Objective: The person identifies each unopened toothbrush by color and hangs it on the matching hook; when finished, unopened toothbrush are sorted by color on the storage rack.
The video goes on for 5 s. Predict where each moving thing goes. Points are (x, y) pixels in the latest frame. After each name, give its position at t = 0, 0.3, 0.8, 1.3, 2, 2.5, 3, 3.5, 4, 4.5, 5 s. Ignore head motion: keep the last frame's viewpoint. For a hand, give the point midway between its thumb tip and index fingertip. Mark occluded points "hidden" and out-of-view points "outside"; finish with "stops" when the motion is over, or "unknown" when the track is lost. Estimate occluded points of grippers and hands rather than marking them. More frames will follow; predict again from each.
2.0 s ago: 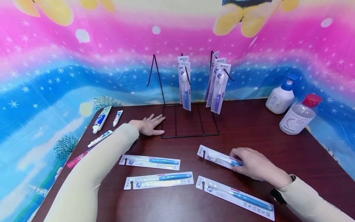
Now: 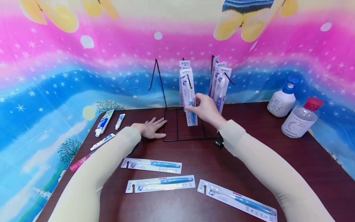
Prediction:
packaged blue toothbrush: (236, 200) (236, 200) (236, 200) (236, 200) (236, 200) (236, 199) (224, 151) (201, 117) (197, 110) (190, 101) (188, 99)
right hand: (186, 105) (182, 102) (183, 103) (194, 127) (221, 189) (224, 196) (218, 153) (195, 117) (190, 108) (184, 99) (182, 98)

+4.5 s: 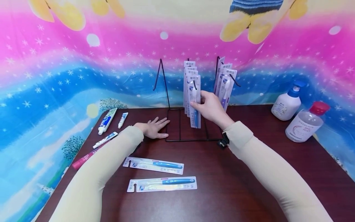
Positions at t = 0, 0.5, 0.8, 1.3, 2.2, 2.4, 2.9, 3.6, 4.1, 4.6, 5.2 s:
packaged blue toothbrush: (154, 165) (154, 165) (154, 165) (154, 165) (154, 165) (155, 164) (179, 154) (204, 114) (200, 111) (196, 106) (193, 104)
right hand: (188, 99) (187, 99) (187, 102) (195, 112) (156, 163) (156, 165) (181, 154) (198, 120) (194, 116) (191, 110) (188, 114)

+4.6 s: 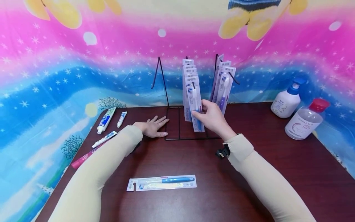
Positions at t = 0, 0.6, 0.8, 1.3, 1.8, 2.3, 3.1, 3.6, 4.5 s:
packaged blue toothbrush: (161, 183) (161, 183) (161, 183) (161, 183) (161, 183) (161, 183) (177, 159) (198, 114) (198, 110)
right hand: (190, 109) (187, 112) (187, 114) (192, 122) (181, 157) (162, 184) (179, 161) (192, 121) (192, 114)

